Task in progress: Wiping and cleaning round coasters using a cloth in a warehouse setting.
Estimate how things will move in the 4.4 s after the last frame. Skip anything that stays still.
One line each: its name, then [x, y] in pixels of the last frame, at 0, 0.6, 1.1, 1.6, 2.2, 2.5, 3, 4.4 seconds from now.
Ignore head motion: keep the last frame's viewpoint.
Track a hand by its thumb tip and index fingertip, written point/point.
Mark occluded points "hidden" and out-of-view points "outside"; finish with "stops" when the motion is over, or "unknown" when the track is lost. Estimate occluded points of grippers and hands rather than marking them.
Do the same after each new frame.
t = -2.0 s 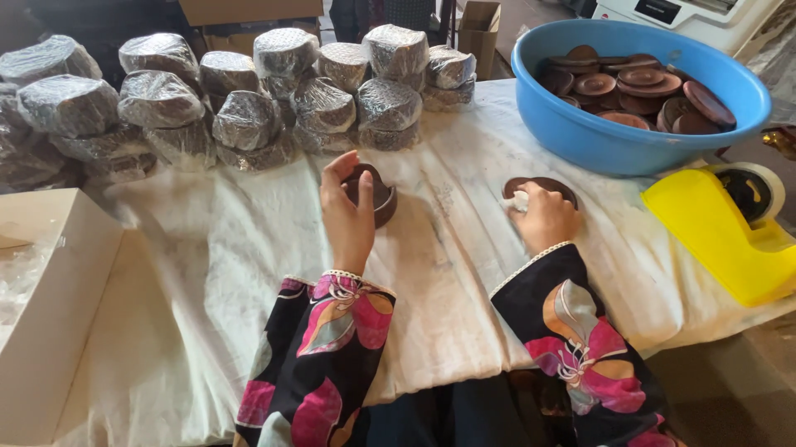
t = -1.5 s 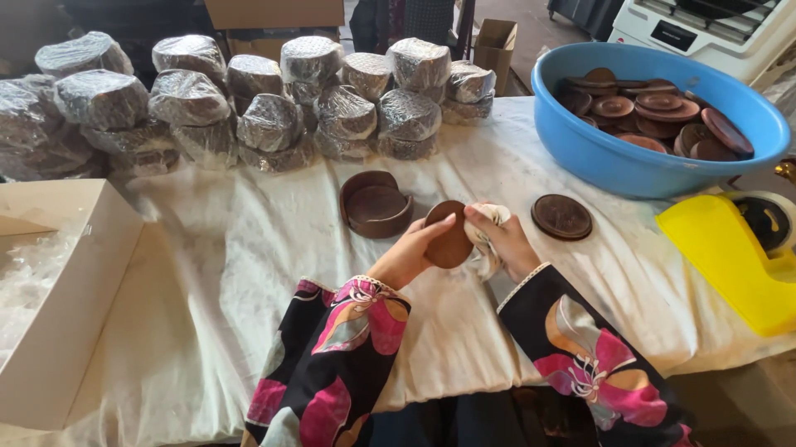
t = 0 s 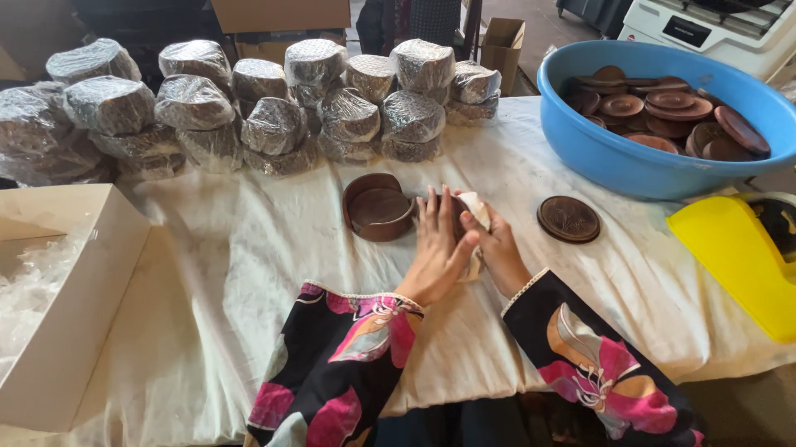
white wiping cloth: [474, 214] [483, 218] [485, 201] [454, 213] [477, 214] [466, 215] [470, 214] [439, 222]
round brown wooden coaster: [455, 221] [438, 223] [425, 224] [435, 232] [450, 245] [460, 252] [449, 244] [438, 245]
left hand: [475, 236]/[442, 187] [419, 195]/[433, 176] [389, 188]/[417, 177] [404, 192]/[454, 186] [433, 196]/[472, 207] [439, 207]/[477, 214] [430, 198]/[466, 193] [412, 197]/[463, 194]
right hand: [466, 214]/[455, 195] [500, 200]/[504, 190] [495, 219]/[479, 207] [464, 237]/[454, 230] [482, 219]/[497, 178] [482, 225]/[486, 202] [469, 228]/[472, 191] [451, 244]/[430, 223]

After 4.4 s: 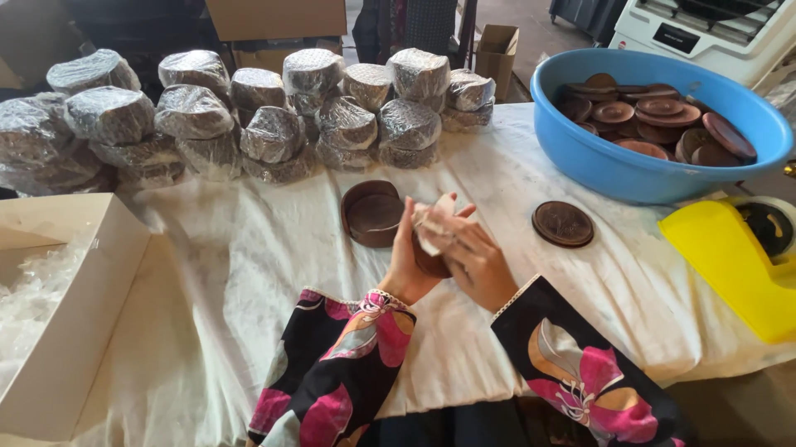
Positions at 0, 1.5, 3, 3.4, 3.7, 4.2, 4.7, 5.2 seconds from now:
white wiping cloth: [434, 223] [431, 219] [520, 206] [436, 227] [476, 206] [498, 211] [489, 212] [433, 228]
round brown wooden coaster: [434, 247] [428, 239] [450, 214] [450, 207] [460, 218] [455, 207] [434, 217] [433, 211]
left hand: [408, 199]/[458, 197] [389, 193]/[446, 184] [439, 213]/[449, 206] [390, 199]/[453, 202] [449, 225]/[467, 207] [452, 212]/[439, 177] [426, 208]/[436, 194] [368, 197]/[433, 200]
right hand: [446, 246]/[425, 225] [443, 243]/[426, 206] [505, 200]/[505, 200] [425, 258]/[425, 210] [459, 222]/[476, 179] [473, 211]/[472, 201] [469, 211]/[470, 218] [423, 263]/[419, 213]

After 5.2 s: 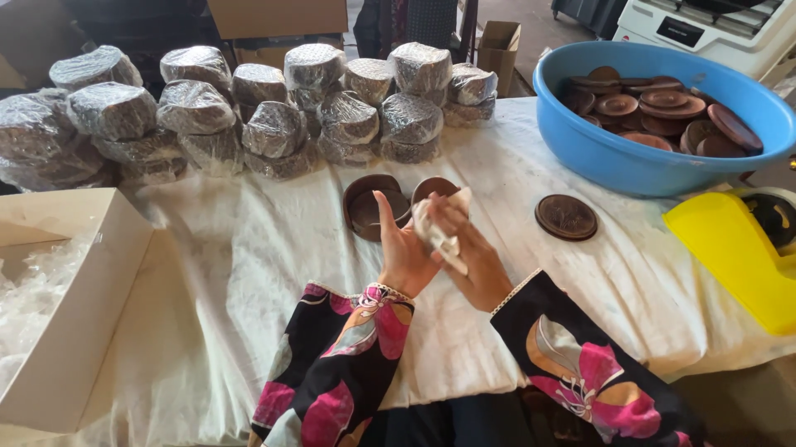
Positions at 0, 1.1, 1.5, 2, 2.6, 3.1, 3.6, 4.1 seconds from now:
white wiping cloth: [440, 225] [513, 205] [437, 227] [478, 186] [492, 206] [484, 218] [482, 218] [497, 200]
round brown wooden coaster: [439, 207] [463, 229] [463, 210] [463, 215] [457, 223] [434, 204] [378, 201] [378, 201]
left hand: [374, 194]/[439, 197] [444, 214]/[461, 206] [394, 197]/[452, 200] [487, 253]/[472, 197] [475, 249]/[440, 179] [460, 232]/[426, 166] [398, 191]/[333, 152] [365, 178]/[352, 164]
right hand: [430, 260]/[426, 209] [484, 207]/[494, 198] [425, 259]/[422, 214] [497, 198]/[465, 189] [469, 210]/[471, 203] [484, 202]/[476, 200] [481, 203]/[475, 200] [482, 200]/[493, 191]

